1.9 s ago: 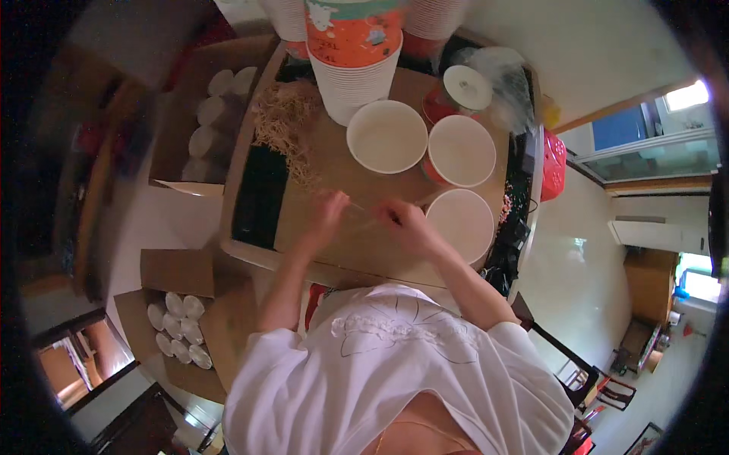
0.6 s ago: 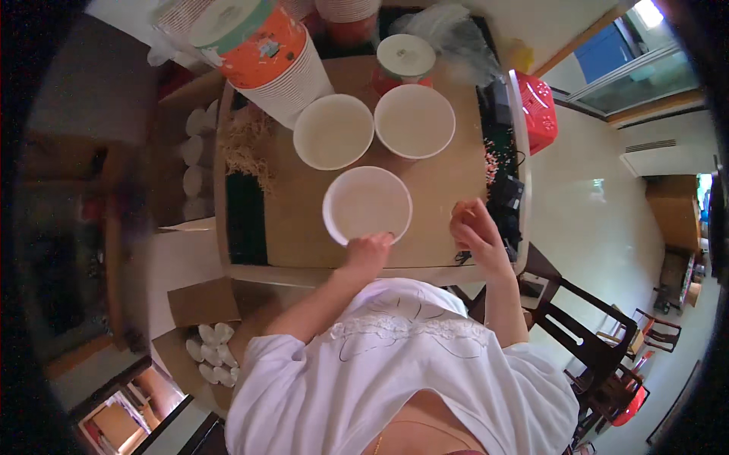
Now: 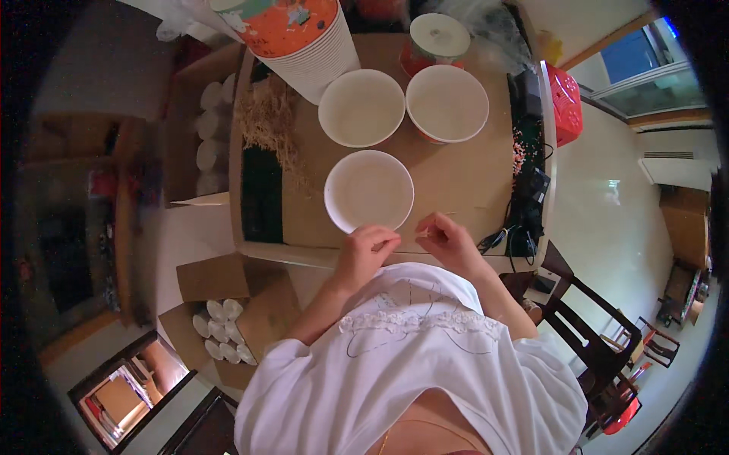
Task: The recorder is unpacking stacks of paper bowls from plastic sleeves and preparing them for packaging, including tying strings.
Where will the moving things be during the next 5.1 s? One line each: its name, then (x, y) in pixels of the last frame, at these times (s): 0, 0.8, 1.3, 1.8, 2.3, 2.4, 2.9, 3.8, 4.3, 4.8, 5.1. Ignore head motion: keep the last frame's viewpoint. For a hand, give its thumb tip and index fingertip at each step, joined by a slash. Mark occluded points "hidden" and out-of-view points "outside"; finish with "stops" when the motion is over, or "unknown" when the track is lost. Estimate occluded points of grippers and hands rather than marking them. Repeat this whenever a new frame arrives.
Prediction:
orange paper bowl with white interior: (369, 192) (369, 192) (366, 193) (368, 198) (369, 200) (370, 196) (393, 213) (379, 220) (375, 200) (375, 186) (380, 184)
tan paper string: (417, 233) (422, 229) (431, 222) (426, 211) (428, 208) (427, 208) (419, 215) (412, 217) (405, 207) (400, 207) (406, 203)
left hand: (396, 242)/(397, 236) (407, 228)/(406, 234) (405, 210)/(401, 199) (391, 209)/(393, 199) (397, 205)/(401, 198) (402, 204)/(403, 200) (408, 197)/(414, 196) (411, 202)/(416, 204) (411, 208)/(402, 200) (411, 206)/(414, 198) (416, 202)/(412, 195)
right hand: (421, 239)/(423, 234) (418, 235)/(419, 230) (424, 205)/(425, 198) (404, 203)/(408, 197) (409, 203)/(412, 197) (412, 203)/(414, 197) (405, 243)/(399, 233) (410, 238)/(399, 228) (415, 202)/(414, 198) (413, 189)/(411, 188) (416, 189)/(415, 187)

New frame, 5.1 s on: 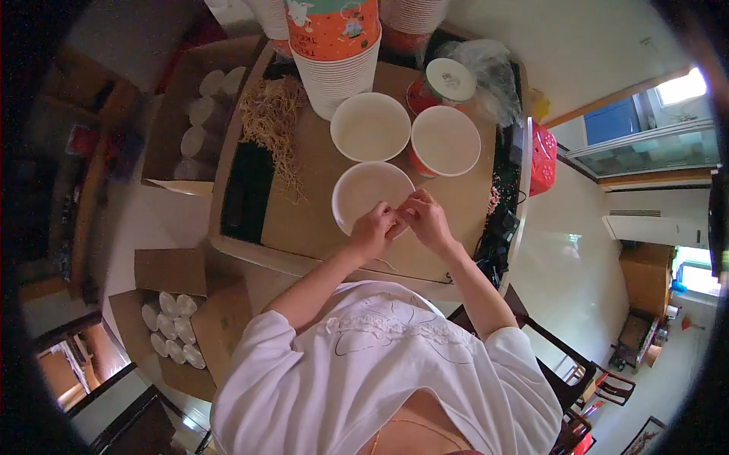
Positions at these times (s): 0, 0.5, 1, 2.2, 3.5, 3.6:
orange paper bowl with white interior: (374, 201) (359, 216) stops
left hand: (401, 224)/(398, 217) (389, 213)/(391, 216) (387, 217)/(389, 219) (386, 215)/(387, 217) (381, 219)/(381, 214) (381, 219)/(381, 215)

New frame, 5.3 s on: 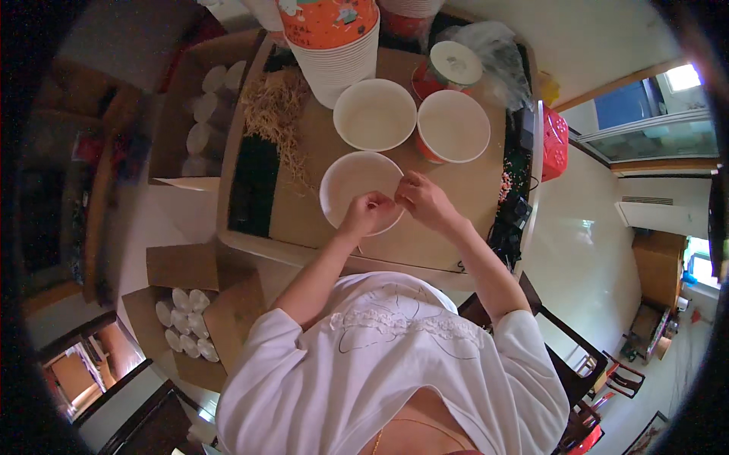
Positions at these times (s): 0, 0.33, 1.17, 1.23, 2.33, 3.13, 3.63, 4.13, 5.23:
left hand: (390, 202)/(393, 200) (388, 197)/(395, 201) (389, 201)/(390, 198) (389, 201)/(390, 199) (386, 197)/(389, 200) (381, 192)/(384, 195) (386, 194)/(385, 195) (388, 202)/(380, 192) (391, 204)/(389, 199)

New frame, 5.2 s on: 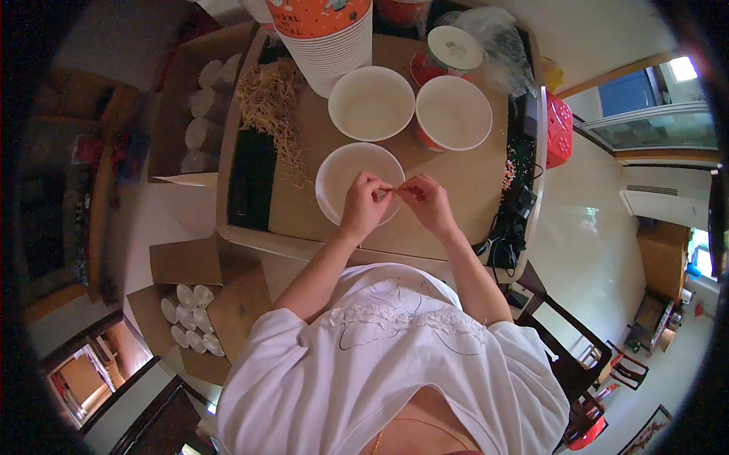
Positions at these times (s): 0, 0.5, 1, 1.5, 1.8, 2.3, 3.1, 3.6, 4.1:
tan paper string: (385, 191) (384, 191) (385, 190) (389, 191) (390, 191) (388, 190) (383, 187) (383, 183) (413, 193)
left hand: (391, 195)/(389, 189) (387, 191)/(384, 187) (390, 192)/(387, 188) (387, 193)/(384, 191) (388, 194)/(385, 191) (388, 192)/(385, 189) (375, 196)/(374, 191) (381, 192)/(375, 191) (401, 215)/(398, 217)
right hand: (403, 193)/(404, 190) (402, 194)/(403, 189) (403, 192)/(403, 188) (407, 189)/(408, 183) (403, 191)/(405, 185) (404, 186)/(404, 184) (396, 188)/(397, 182) (391, 188)/(398, 185) (416, 169)/(418, 167)

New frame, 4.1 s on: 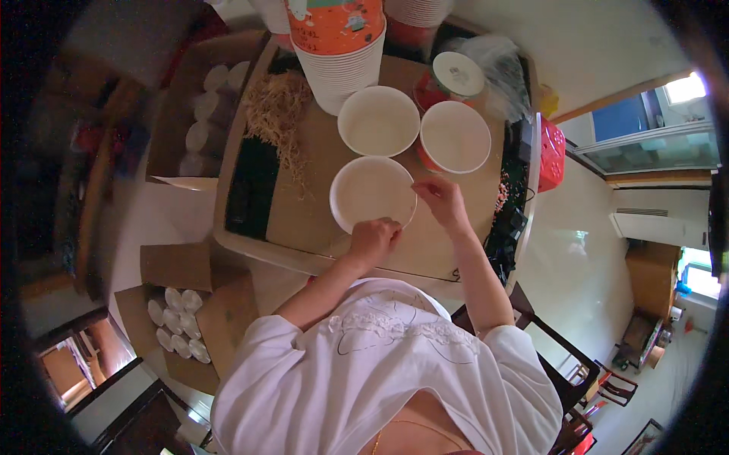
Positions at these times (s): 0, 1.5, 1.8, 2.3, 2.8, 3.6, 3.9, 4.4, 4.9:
tan paper string: (411, 212) (406, 219) (404, 210) (403, 212) (404, 212) (399, 210) (396, 209) (391, 208) (395, 213)
left hand: (398, 233)/(395, 234) (409, 234)/(405, 228) (400, 221)/(395, 221) (407, 223)/(405, 219) (410, 217)/(404, 214) (402, 215)/(403, 209) (401, 212)/(398, 211) (399, 218)/(392, 216) (395, 213)/(393, 216)
right hand: (416, 189)/(418, 187) (414, 208)/(414, 203) (414, 212)/(414, 209) (411, 209)/(410, 205) (416, 209)/(408, 202) (411, 202)/(413, 199) (406, 201)/(408, 196) (398, 202)/(402, 196) (404, 215)/(405, 212)

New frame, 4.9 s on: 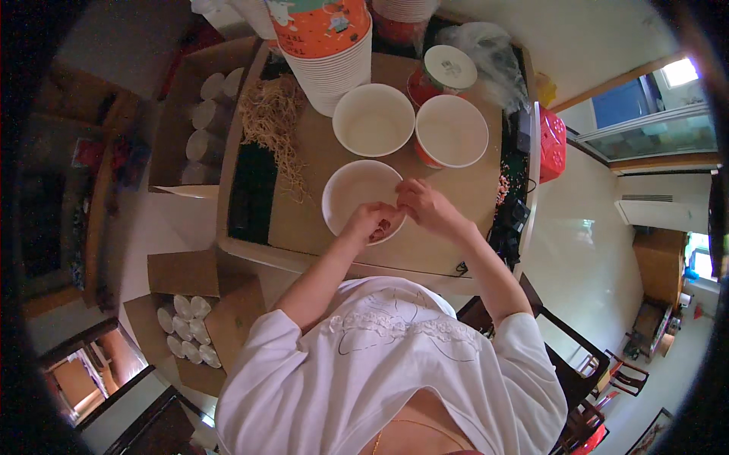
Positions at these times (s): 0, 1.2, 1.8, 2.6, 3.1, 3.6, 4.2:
left hand: (393, 210)/(391, 214) (384, 206)/(387, 207) (381, 203)/(385, 207) (382, 200)/(386, 202) (382, 201)/(386, 205) stops

